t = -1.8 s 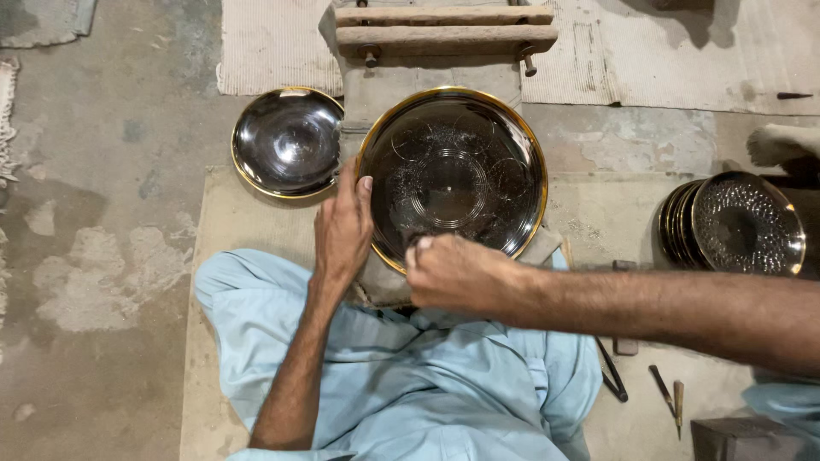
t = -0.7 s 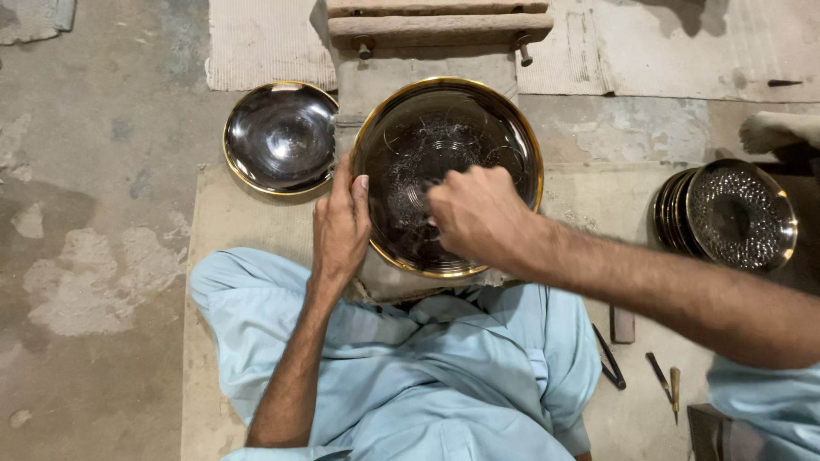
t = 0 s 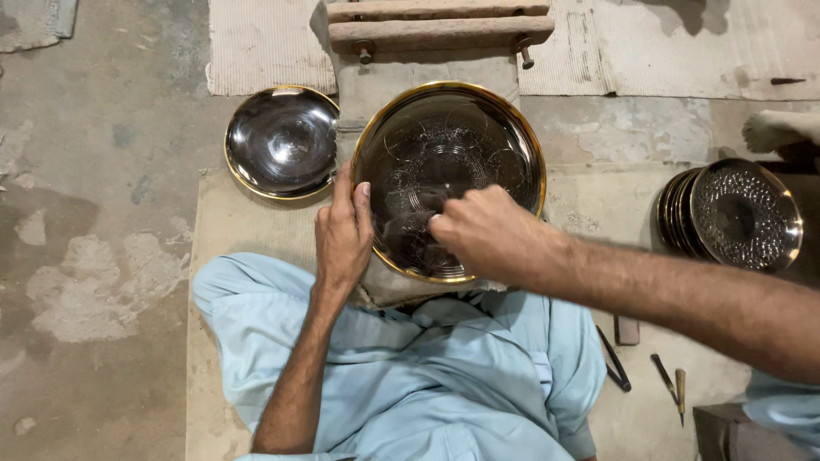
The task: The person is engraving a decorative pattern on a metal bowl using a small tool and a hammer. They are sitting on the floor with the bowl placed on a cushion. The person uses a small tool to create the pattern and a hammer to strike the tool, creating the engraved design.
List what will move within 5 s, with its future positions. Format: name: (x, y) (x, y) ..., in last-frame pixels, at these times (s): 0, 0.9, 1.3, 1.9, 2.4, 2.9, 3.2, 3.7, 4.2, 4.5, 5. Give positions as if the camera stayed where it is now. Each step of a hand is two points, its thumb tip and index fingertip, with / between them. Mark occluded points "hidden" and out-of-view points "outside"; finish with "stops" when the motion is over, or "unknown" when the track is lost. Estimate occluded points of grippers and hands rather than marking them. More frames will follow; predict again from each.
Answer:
black metal divider compass: hidden hidden hidden (465, 226) (443, 235) (442, 231) (442, 231) (442, 234) (447, 229) (451, 226) (441, 234)
left hand: (363, 186)/(349, 159) (364, 186)/(353, 158) (361, 191)/(353, 181) (369, 230)/(357, 224) (392, 226)/(387, 209) (431, 242)/(434, 219) (432, 241)/(433, 221) (430, 241)/(433, 220) (360, 204)/(344, 166) (362, 225)/(334, 183) (358, 223)/(339, 183)
right hand: (460, 241)/(462, 234) (447, 230)/(446, 223) (444, 243)/(444, 234) (482, 227)/(466, 218) (456, 232)/(446, 223) (457, 235)/(444, 225) (457, 231)/(441, 223) (460, 232)/(440, 225) (465, 226)/(454, 223) (467, 221)/(468, 220) (461, 234)/(452, 227)

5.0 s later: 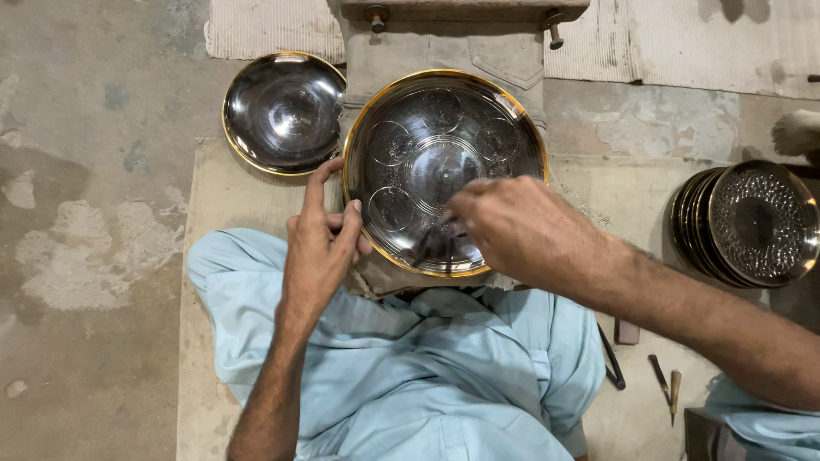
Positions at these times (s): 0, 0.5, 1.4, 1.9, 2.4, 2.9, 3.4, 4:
black metal divider compass: (446, 223) (450, 246) (474, 245) (477, 247) hidden hidden hidden hidden
left hand: (357, 204)/(339, 159) (434, 231)/(442, 201) (452, 236)/(459, 221) (454, 235)/(463, 224) (438, 244)/(444, 231) (434, 249)/(447, 233) (450, 239)/(457, 225) (456, 237)/(462, 221)
right hand: (467, 224)/(458, 215) (485, 241)/(469, 243) (475, 229)/(472, 238) (475, 232)/(476, 237) (481, 241)/(469, 243) (481, 260)/(483, 258) (471, 223)/(445, 202) (479, 224)/(441, 194)

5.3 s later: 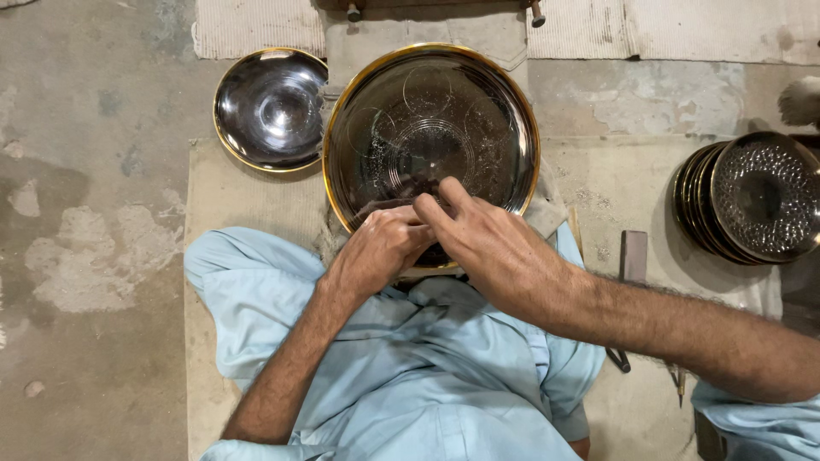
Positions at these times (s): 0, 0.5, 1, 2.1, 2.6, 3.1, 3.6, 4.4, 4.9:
black metal divider compass: hidden hidden hidden hidden hidden hidden hidden (424, 220) (449, 221)
left hand: (425, 243)/(442, 232) (434, 230)/(452, 215) (429, 229)/(452, 214) (430, 239)/(442, 223) (428, 236)/(427, 230) (371, 185)/(361, 159) (339, 168)/(329, 139) stops
right hand: (472, 241)/(440, 213) (464, 240)/(430, 185) (465, 234)/(432, 187) (455, 248)/(456, 213) (434, 198)/(431, 189) (454, 244)/(454, 234) (432, 256)/(442, 252) (451, 225)/(442, 210) (480, 230)/(475, 207)

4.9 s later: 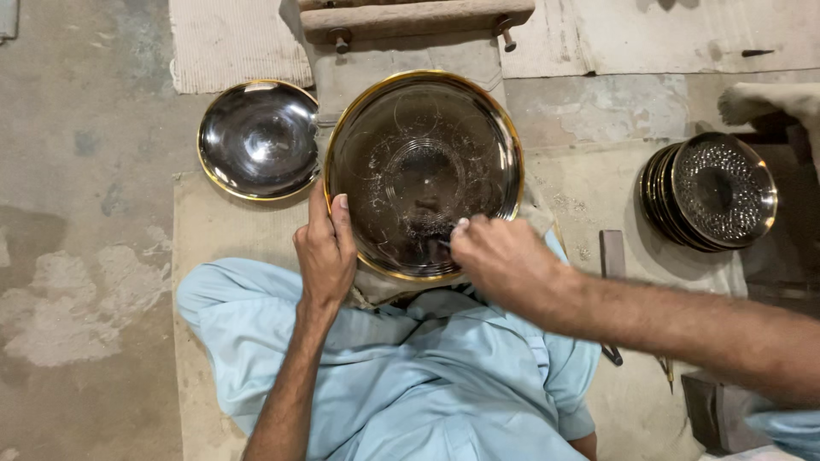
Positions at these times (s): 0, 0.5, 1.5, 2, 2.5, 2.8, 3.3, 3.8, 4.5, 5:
large black gold-rimmed bowl: (423, 175) (429, 175) (426, 182) (425, 206) (425, 206) (425, 206) (425, 206) (425, 206) (447, 210) (450, 196)
black metal divider compass: (445, 242) (503, 259) (577, 279) (585, 298) stops
small dark steel chisel: (662, 365) (662, 365) (662, 365) (662, 365) (662, 365) (654, 361) (672, 353) hidden hidden (330, 236)
left hand: (340, 199)/(327, 170) (343, 199)/(330, 171) (325, 195)/(321, 180) (214, 360)/(201, 353) (228, 369)/(221, 360) (229, 378)/(221, 368) (222, 377)/(212, 363) (377, 316)/(385, 283) (372, 216)/(369, 207) (352, 215)/(348, 197)
right hand: (478, 248)/(471, 226) (425, 262)/(431, 261) (591, 277)/(593, 258) (563, 339)/(576, 305) (603, 376)/(628, 348) (659, 364)/(681, 339) (683, 352)/(704, 340) (531, 296)/(522, 253) (520, 167)/(518, 154) (562, 189)/(555, 167)

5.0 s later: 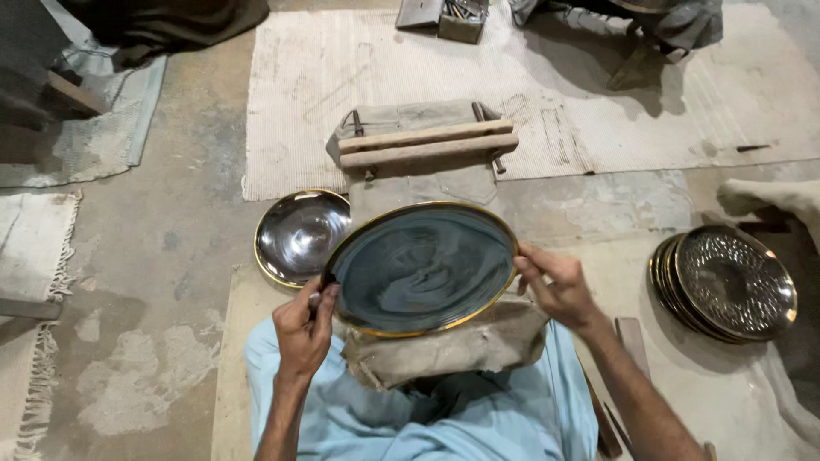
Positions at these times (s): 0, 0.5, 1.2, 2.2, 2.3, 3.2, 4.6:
large black gold-rimmed bowl: (420, 269) (408, 299) (404, 245) (419, 234) stops
small dark steel chisel: (314, 302) (307, 283) (297, 257) (367, 389) (379, 396) (304, 315) (282, 391)
wooden clamp with bolts: (428, 145) (426, 137) (408, 206) stops
thin cloth cord: hidden hidden hidden (367, 391) (368, 399) (446, 317) (431, 310)
left hand: (334, 285)/(332, 270) (313, 311)/(310, 298) (322, 241)/(322, 243) (373, 386)/(384, 365) (370, 402)/(381, 384) (330, 314)/(330, 314) (303, 388)/(291, 366)
right hand: (517, 262)/(509, 243) (425, 162)/(424, 113) (479, 201)/(468, 173) (377, 420)/(374, 408) (387, 431)/(387, 423) (578, 297)/(580, 309) (524, 293)/(517, 283)

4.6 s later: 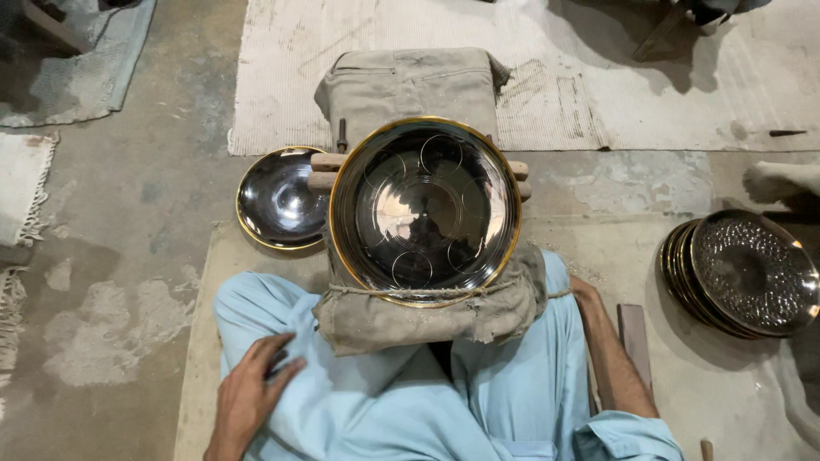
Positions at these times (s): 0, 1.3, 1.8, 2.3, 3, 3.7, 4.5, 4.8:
small dark steel chisel: (277, 361) (316, 256) (322, 255) (319, 264) (372, 197) (442, 219) (445, 233) (459, 238)
thin cloth cord: (436, 293) (419, 291) stops
wooden hammer stick: (593, 418) (593, 418) (593, 418) (593, 418) (582, 379) (576, 258) (523, 251) (550, 245)
left hand: (297, 359)/(287, 336) (341, 246)/(347, 252) (347, 242)/(351, 248) (345, 251)/(347, 258) (395, 228)/(380, 186) (427, 248)/(441, 210) (430, 261)/(458, 225) (432, 261)/(459, 227)
right hand: (534, 284)/(527, 273) (499, 303)/(498, 291) (514, 231)/(515, 240) (507, 237)/(509, 255) (574, 370)/(584, 360) (575, 321)/(593, 287) (568, 287)/(572, 243) (562, 287)/(584, 235)

